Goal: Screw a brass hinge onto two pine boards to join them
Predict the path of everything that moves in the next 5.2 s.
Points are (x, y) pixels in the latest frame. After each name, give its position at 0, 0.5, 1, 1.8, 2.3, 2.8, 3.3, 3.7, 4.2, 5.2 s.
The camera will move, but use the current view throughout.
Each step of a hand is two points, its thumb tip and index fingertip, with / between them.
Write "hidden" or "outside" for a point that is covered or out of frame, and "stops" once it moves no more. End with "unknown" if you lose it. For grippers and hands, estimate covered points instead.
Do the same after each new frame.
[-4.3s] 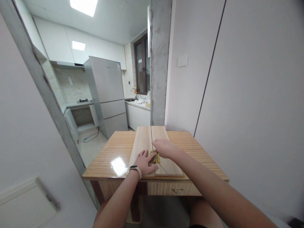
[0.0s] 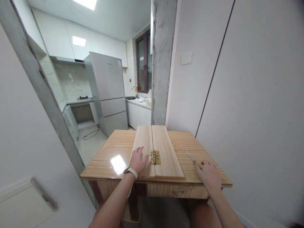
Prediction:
two pine boards joined by a brass hinge: (153, 147) (153, 147) (153, 147) (154, 135) (156, 121) (159, 115) (162, 104) (163, 103) (165, 109) (164, 96)
left hand: (147, 154)/(144, 147) (136, 154)/(132, 153) (137, 152)/(135, 156) (139, 147)/(135, 145) (138, 140)/(132, 133) (137, 137)/(132, 130) (150, 136)/(143, 130) (147, 135)/(141, 129) (140, 136)/(134, 126) (151, 137)/(144, 131)
right hand: (197, 163)/(201, 165) (172, 156)/(177, 157) (169, 152)/(169, 154) (171, 149)/(172, 145) (175, 144)/(176, 136) (178, 141)/(182, 132) (170, 138)/(175, 137) (175, 137)/(181, 135) (188, 140)/(191, 128) (172, 138)/(177, 137)

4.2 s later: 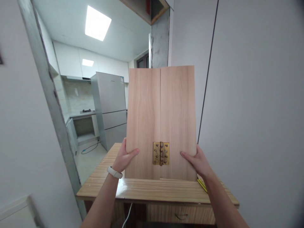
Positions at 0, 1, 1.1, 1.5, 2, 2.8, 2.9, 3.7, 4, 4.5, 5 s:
two pine boards joined by a brass hinge: (161, 123) (159, 112) (160, 114) (160, 124) (160, 124) (161, 127) (160, 132) (157, 161) (157, 163) stops
left hand: (138, 149)/(133, 140) (149, 150)/(142, 144) (145, 149)/(138, 143) (137, 150)/(132, 141) (138, 150)/(132, 142) (141, 153)/(135, 144) (140, 154)/(135, 145) (142, 171)/(140, 167) (143, 172)/(141, 170) (142, 171)/(136, 166) (141, 173)/(136, 169)
right hand: (184, 152)/(186, 141) (168, 151)/(174, 150) (172, 151)/(178, 148) (182, 153)/(185, 142) (181, 154)/(185, 145) (181, 157)/(186, 148) (183, 158)/(186, 148) (176, 173)/(174, 171) (176, 174)/(174, 171) (175, 174)/(175, 171) (174, 173)/(179, 173)

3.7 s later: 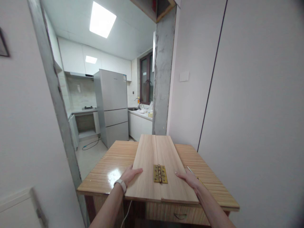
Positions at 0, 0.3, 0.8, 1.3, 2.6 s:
yellow and black screwdriver: (195, 176) (195, 176) (195, 176) (195, 176) (173, 176)
left hand: (143, 170)/(141, 166) (144, 171)/(142, 168) (143, 170)/(137, 164) (141, 172)/(137, 168) (141, 178)/(139, 169)
right hand: (177, 173)/(175, 172) (176, 175)/(174, 171) (175, 174)/(176, 171) (175, 173)/(179, 173) (177, 180)/(179, 181)

